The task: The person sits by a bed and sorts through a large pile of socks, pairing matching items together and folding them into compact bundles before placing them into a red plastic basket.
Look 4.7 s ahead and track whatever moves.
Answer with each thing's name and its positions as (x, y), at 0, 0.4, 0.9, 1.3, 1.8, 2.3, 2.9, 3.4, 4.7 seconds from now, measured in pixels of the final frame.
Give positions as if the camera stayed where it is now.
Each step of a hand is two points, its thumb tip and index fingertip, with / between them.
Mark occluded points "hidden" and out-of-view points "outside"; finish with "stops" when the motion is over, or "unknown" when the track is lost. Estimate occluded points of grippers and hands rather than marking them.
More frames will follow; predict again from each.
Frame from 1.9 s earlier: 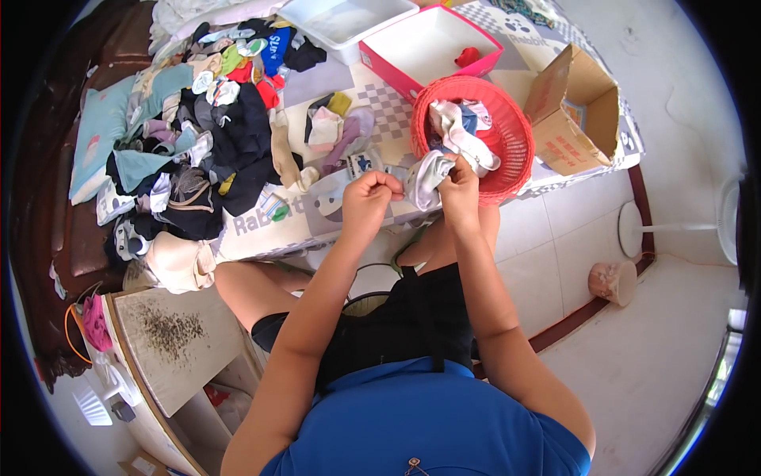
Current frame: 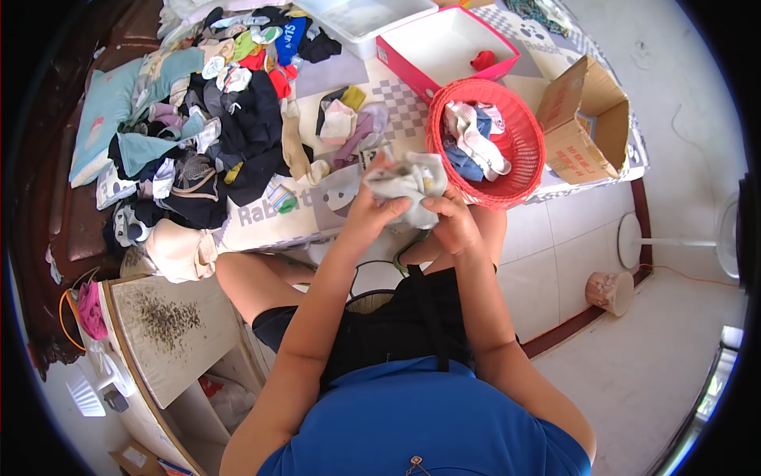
light gray sock pair: (411, 186) (418, 194) (416, 183) (377, 208) (398, 204) (399, 215) (407, 211) (397, 202) (392, 194)
left hand: (396, 191)/(387, 170) (362, 178)/(365, 178) (363, 181)/(378, 181) (367, 193)/(373, 171) (401, 223)/(401, 203) (371, 186)/(384, 182) (395, 205)/(404, 189) (368, 186)/(409, 212) (393, 213)/(396, 199)
right hand: (437, 186)/(427, 173) (483, 163)/(476, 145) (462, 171)/(453, 148) (414, 225)/(399, 233) (421, 187)/(415, 179) (412, 198)/(422, 190) (412, 189)/(415, 180) (397, 214)/(399, 196) (410, 218)/(420, 199)

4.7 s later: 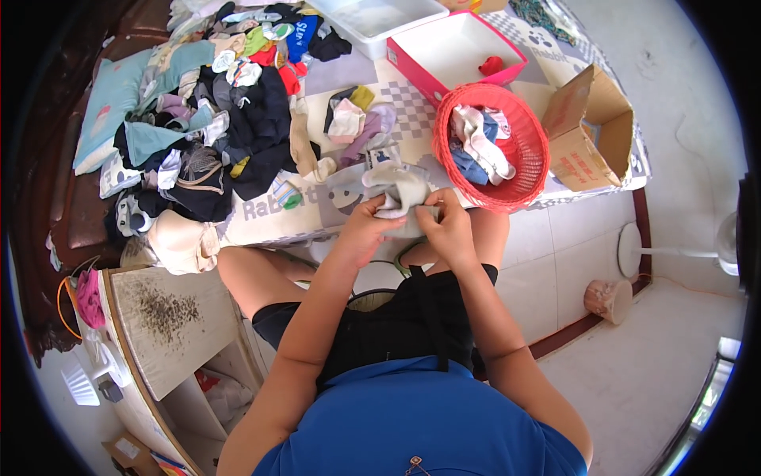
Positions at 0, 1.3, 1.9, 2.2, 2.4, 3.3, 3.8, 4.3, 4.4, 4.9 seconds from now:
light gray sock pair: (398, 194) (406, 212) (401, 206) (411, 211) (407, 215) (397, 204) (408, 193) (507, 149) (495, 155) (503, 180)
pale blue patterned socks: (375, 163) (375, 163) (375, 163) (375, 163) (375, 163) (375, 163) (375, 163) (375, 163) (375, 163) (359, 178)
left hand: (399, 213)/(402, 198) (402, 220)/(400, 206) (388, 206)/(392, 188) (393, 215)/(399, 195) (397, 223)/(406, 206) (389, 196)/(387, 193) (383, 199)/(383, 193) (354, 196)/(344, 179) (346, 193)/(335, 171) (333, 180)/(328, 182)
right hand: (416, 218)/(426, 199) (422, 220)/(420, 190) (405, 228)/(410, 204) (415, 220)/(413, 197) (412, 219)/(405, 201) (415, 211)/(407, 194) (425, 197)/(412, 177) (516, 157)/(522, 138) (512, 161)/(515, 145) (399, 200)/(397, 180)

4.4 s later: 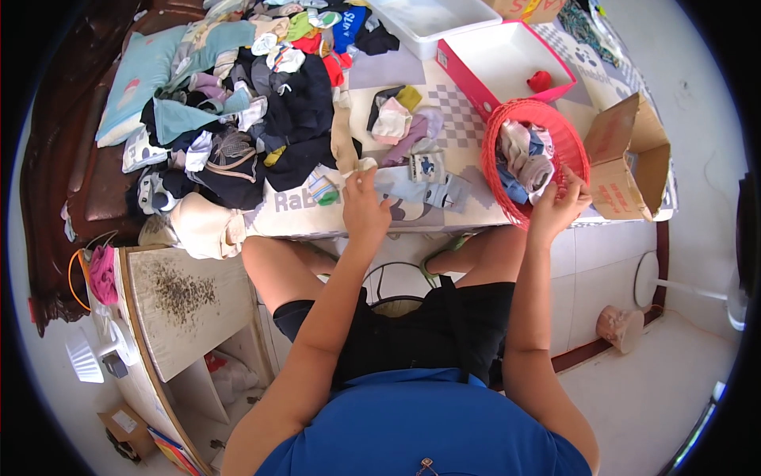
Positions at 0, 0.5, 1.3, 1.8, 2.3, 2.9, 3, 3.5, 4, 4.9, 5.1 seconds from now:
light gray sock pair: (537, 175) (542, 201) (536, 201) (473, 197) (470, 199) (460, 216) (462, 216) (540, 168) (548, 156) stops
pale blue patterned socks: (422, 183) (402, 183) (422, 171) (456, 177) (443, 185) (443, 185) (443, 185) (443, 185) (450, 172) (548, 198) (548, 198)
mauve sock: (407, 142) (407, 142) (407, 142) (407, 142) (407, 142) (407, 142) (407, 142) (407, 142) (417, 139) (524, 130) (524, 130)
pink and white sock: (391, 121) (391, 121) (391, 121) (391, 121) (391, 121) (391, 121) (391, 121) (391, 121) (391, 121) (399, 127) (414, 120)
left hand: (385, 196)/(376, 172) (373, 181)/(367, 182) (391, 175)/(374, 157) (480, 209)/(469, 172) (456, 213)/(460, 185) (458, 223)/(453, 210) (460, 218)/(457, 208) (480, 205)/(484, 169) (417, 178)/(422, 169) (400, 142)/(391, 120) (418, 130)/(409, 120)
right hand: (556, 185)/(561, 170) (436, 208)/(437, 187) (531, 202)/(546, 185) (470, 215)/(489, 171) (463, 218)/(482, 171) (466, 223)/(472, 206) (464, 222)/(471, 213) (571, 177)/(580, 170) (439, 190)/(450, 176) (454, 211)/(454, 198) (445, 219)/(442, 211)

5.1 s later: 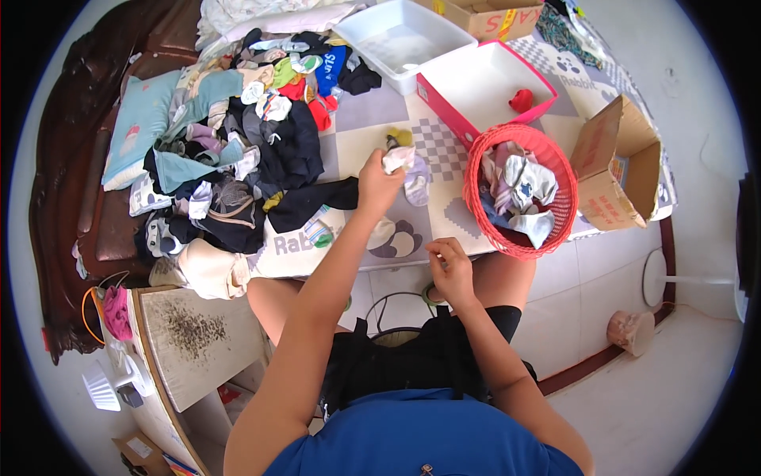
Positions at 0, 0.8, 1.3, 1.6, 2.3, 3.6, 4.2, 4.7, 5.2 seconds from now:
pink and white sock: (398, 159) (497, 186) (497, 186) (497, 186) hidden hidden hidden hidden hidden
dark gray sock with mustard cuff: (398, 139) (521, 127) stops
lavender sock: (416, 181) (416, 181) (465, 144) (522, 173) hidden hidden hidden hidden hidden
white sock with green trim: (319, 232) (292, 209) (275, 194) (308, 206) (493, 189) (484, 201) (484, 201) (484, 201) hidden
black sock: (313, 202) (326, 199) (297, 215) (288, 204) (453, 204) (483, 169) stops
black glove: hidden hidden (298, 144) (298, 144) (298, 144) (309, 131) (343, 139) (397, 154) (397, 154)
dark gray sock with mustard cuff: (272, 198) (272, 198) (272, 198) (272, 198) (272, 198) (272, 198) (272, 198) (347, 148) (497, 163)
left hand: (403, 169)/(393, 160) (331, 210)/(318, 192) (264, 198)/(271, 193) (278, 199)/(284, 197) (393, 228)/(397, 210) (294, 151)/(283, 132) (318, 137)/(333, 142) (352, 140)/(353, 120) (374, 133)/(368, 108)
right hand: (435, 254)/(431, 247) (425, 213)/(424, 201) (500, 175)/(501, 171) (518, 189)/(539, 178) (470, 195)/(473, 179) (394, 225)/(403, 199) (396, 223)/(404, 201) unknown

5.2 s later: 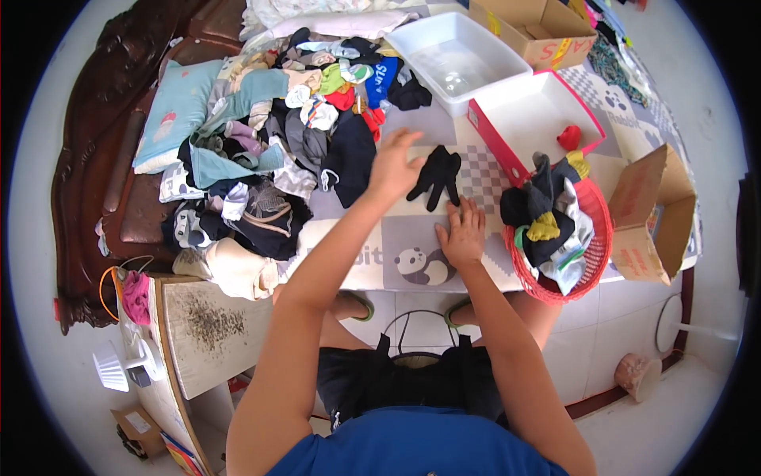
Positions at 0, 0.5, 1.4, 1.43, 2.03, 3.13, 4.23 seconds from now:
red garment: (371, 119) (371, 119) (355, 89) (357, 90) stops
beige garment: hidden hidden (399, 103) (400, 105) (417, 136) (158, 170) (193, 217)
lime green sock: (332, 79) (337, 99) (349, 142) (350, 143) (358, 148) stops
gray sock with green cuff: hidden hidden (403, 197) (402, 198) (455, 224) (417, 238) (585, 263)
left hand: (423, 160)/(420, 133) (364, 83)/(363, 47) (409, 206)/(415, 181) (404, 202)/(406, 174) (437, 236)/(428, 221) (139, 167)/(134, 162) (434, 214)/(462, 184)
right hand: (441, 227)/(452, 205) (448, 224)/(454, 208) (451, 220)/(459, 201) (453, 221)/(462, 201) (465, 221)/(464, 215) (434, 245)/(441, 227) (568, 262)/(589, 252)

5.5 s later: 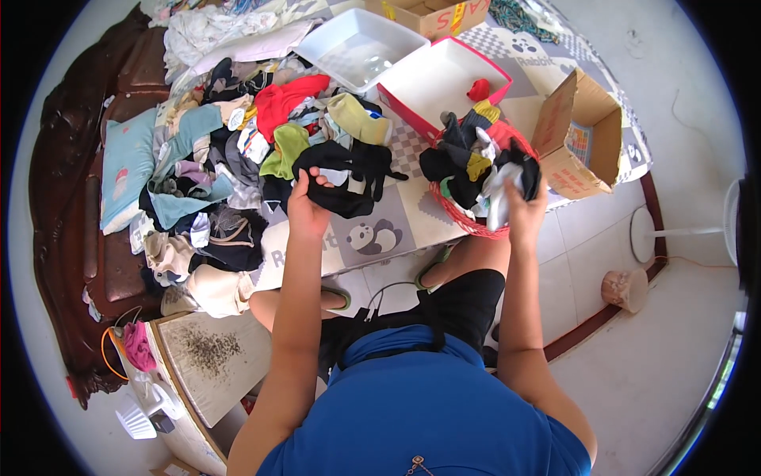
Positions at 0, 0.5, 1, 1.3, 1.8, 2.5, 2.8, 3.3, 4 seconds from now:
black sock: (333, 181) (435, 222) (497, 172) (488, 190) stops
pale gray-green sock: hidden (333, 134) (333, 134) (340, 142) (354, 181) (497, 143) stops
beige garment: hidden hidden hidden hidden (334, 145) (347, 168) (323, 151) (313, 174) (220, 233)
small light blue sock: hidden hidden hidden hidden hidden (372, 212) (329, 184) (311, 235) (311, 235)
pale mint sock: hidden hidden hidden hidden (375, 162) (375, 162) (375, 162) (381, 161) (340, 181)
left hand: (304, 169)/(315, 169) (414, 194)/(436, 190) (332, 167)/(344, 139) (338, 166)/(335, 157) (362, 212)/(354, 200) (352, 202)/(341, 198) (296, 169)/(300, 158) (266, 201)/(268, 201) (288, 235)/(257, 222)
right hand: (504, 181)/(521, 166) (431, 210)/(431, 181) (484, 194)/(499, 168) (497, 201)/(510, 178) (369, 214)/(391, 179) (504, 165)/(515, 149) (469, 181)/(489, 156) (391, 210)/(389, 195) (364, 211)/(365, 199)

